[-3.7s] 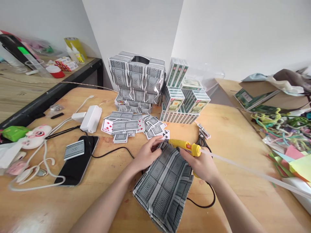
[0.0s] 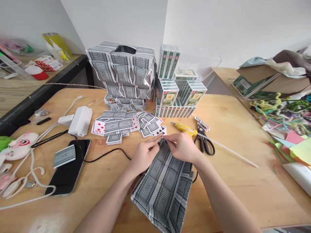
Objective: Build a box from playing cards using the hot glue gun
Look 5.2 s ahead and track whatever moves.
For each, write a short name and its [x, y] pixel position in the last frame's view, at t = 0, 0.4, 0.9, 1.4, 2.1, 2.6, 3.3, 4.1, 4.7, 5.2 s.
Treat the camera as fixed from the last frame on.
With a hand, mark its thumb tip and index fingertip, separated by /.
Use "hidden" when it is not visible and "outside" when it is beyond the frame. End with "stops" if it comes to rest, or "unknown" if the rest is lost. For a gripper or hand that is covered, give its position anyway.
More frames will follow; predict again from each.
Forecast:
open playing-card box: [163, 184] [169, 181] [166, 178] [165, 177] [166, 177] [165, 177] [165, 179] [165, 179] stops
left hand: [159, 146]/[166, 139] [156, 145]/[162, 137] [154, 144]/[161, 138] [153, 144]/[161, 143] [150, 142]/[158, 134] [152, 143]/[159, 137] [155, 143]/[162, 139] [155, 143]/[159, 136] [147, 141]/[151, 141] [146, 139]/[151, 139]
right hand: [171, 144]/[165, 147] [167, 140]/[161, 145] [164, 138]/[159, 143] [165, 139]/[158, 142] [165, 139]/[157, 141] [165, 139]/[158, 139] [166, 139]/[158, 141] [183, 131]/[176, 133] [188, 130]/[188, 136] [192, 146]/[196, 150]

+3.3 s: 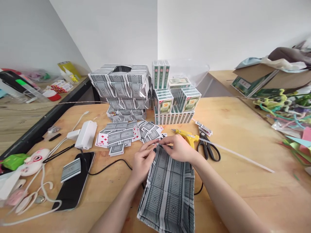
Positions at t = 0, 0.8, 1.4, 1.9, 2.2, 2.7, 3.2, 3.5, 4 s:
folded playing card piece: hidden hidden hidden hidden hidden [157, 130] [162, 130] [175, 142] [177, 143]
left hand: [155, 151]/[162, 146] [155, 152]/[158, 143] [147, 150]/[151, 149] [146, 147]/[151, 148] [151, 152]/[158, 147] [145, 149]/[154, 151] [147, 148]/[155, 150] stops
right hand: [166, 147]/[158, 149] [181, 137]/[176, 139] [187, 136]/[188, 141] [195, 152]/[199, 156] [194, 152]/[201, 156] [163, 131]/[159, 133] [166, 130]/[166, 133] [185, 141]/[177, 142] [185, 141]/[177, 143]

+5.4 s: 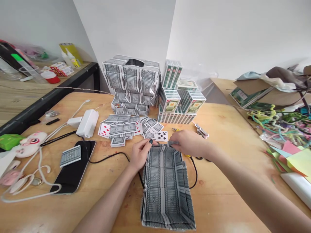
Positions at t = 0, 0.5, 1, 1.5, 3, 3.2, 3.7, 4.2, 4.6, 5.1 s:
folded playing card piece: [174, 143] [170, 144] [168, 146] [168, 145] [170, 146] [170, 147] [169, 146] [183, 146] [176, 147] [177, 149]
left hand: [151, 142]/[157, 144] [152, 143]/[158, 144] [157, 146]/[160, 144] [158, 145]/[160, 143] [159, 146]/[161, 144] [159, 146]/[161, 144] [159, 146]/[162, 144] [159, 146]/[164, 144] [175, 151]/[175, 148] [175, 152]/[173, 156]
right hand: [174, 144]/[175, 148] [174, 144]/[171, 146] [175, 145]/[172, 148] [174, 144]/[172, 148] [176, 146]/[172, 148] [176, 147]/[172, 150] [178, 148]/[172, 152] [186, 143]/[181, 143] [184, 145]/[178, 147] [179, 147]/[175, 146]

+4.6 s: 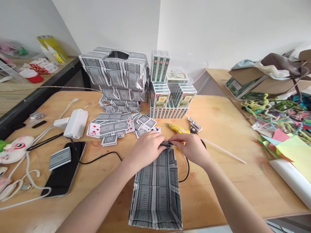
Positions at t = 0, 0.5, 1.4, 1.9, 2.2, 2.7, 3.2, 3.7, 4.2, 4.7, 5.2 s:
open playing-card box: [156, 186] [155, 186] [156, 183] [156, 184] [154, 186] [154, 186] [154, 187] [153, 188] [154, 192] [157, 189] [157, 179]
folded playing card piece: [167, 144] [168, 145] [171, 146] [168, 148] [165, 150] [162, 147] [161, 149] [162, 149] [162, 149] [158, 146] [155, 138]
left hand: [166, 147]/[166, 144] [166, 148]/[164, 152] [163, 149]/[165, 155] [164, 148]/[164, 151] [158, 150]/[158, 155] [159, 151]/[157, 154] [158, 152]/[156, 150] [157, 152]/[154, 154] [157, 150]/[159, 151] [152, 145]/[158, 139] [145, 140]/[150, 139]
right hand: [174, 141]/[169, 143] [170, 143]/[167, 142] [172, 145]/[168, 145] [171, 148]/[164, 145] [170, 149]/[162, 148] [165, 146]/[159, 148] [165, 147]/[161, 150] [165, 148]/[162, 149] [167, 146]/[163, 153] [166, 146]/[158, 146] [165, 140]/[157, 140]

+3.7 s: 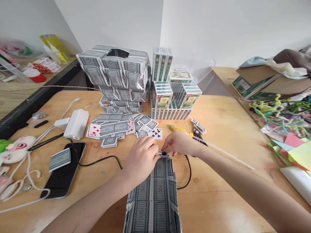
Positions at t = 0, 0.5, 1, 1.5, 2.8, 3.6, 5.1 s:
open playing-card box: [153, 195] [153, 199] [157, 196] [157, 185] [153, 196] stops
folded playing card piece: [163, 153] [163, 154] [159, 150] [156, 141] [153, 149] [152, 150] [160, 149]
left hand: [158, 156]/[155, 158] [158, 154]/[160, 155] [153, 149]/[159, 142] [145, 143]/[151, 142] [145, 150]/[152, 146] [146, 150]/[152, 149] [149, 149]/[152, 153]
right hand: [166, 151]/[163, 153] [169, 151]/[164, 157] [168, 150]/[160, 150] [167, 143]/[158, 143] [165, 150]/[158, 153] [166, 150]/[157, 152] [167, 152]/[164, 147]

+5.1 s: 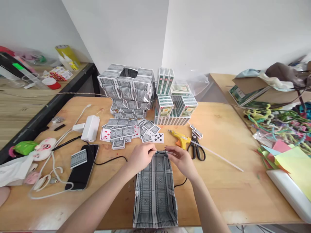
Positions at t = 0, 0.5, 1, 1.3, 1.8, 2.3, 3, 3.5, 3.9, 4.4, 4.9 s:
yellow hot glue gun: [182, 138] [182, 138] [183, 139] [183, 140] [206, 151] [198, 155] [197, 157] [193, 152] [190, 149] [190, 150] [186, 150]
folded playing card piece: [162, 152] [161, 155] [174, 155] [173, 161] [170, 159] [166, 158] [165, 157] [170, 159] stops
left hand: [153, 151]/[155, 155] [157, 155]/[160, 156] [161, 153]/[165, 156] [155, 160]/[163, 162] [151, 156]/[157, 159] [148, 156]/[154, 159] [149, 157]/[154, 159] [154, 158]/[157, 160] [154, 156]/[156, 159] [155, 156]/[157, 159] [156, 158]/[155, 160]
right hand: [168, 155]/[165, 150] [167, 154]/[163, 156] [180, 145]/[185, 150] [183, 148]/[186, 151] [199, 162]/[214, 168] [193, 163]/[208, 173] [198, 165]/[210, 177] [201, 161]/[203, 164] [198, 165]/[199, 165] [194, 162]/[197, 160] [188, 159]/[194, 158]

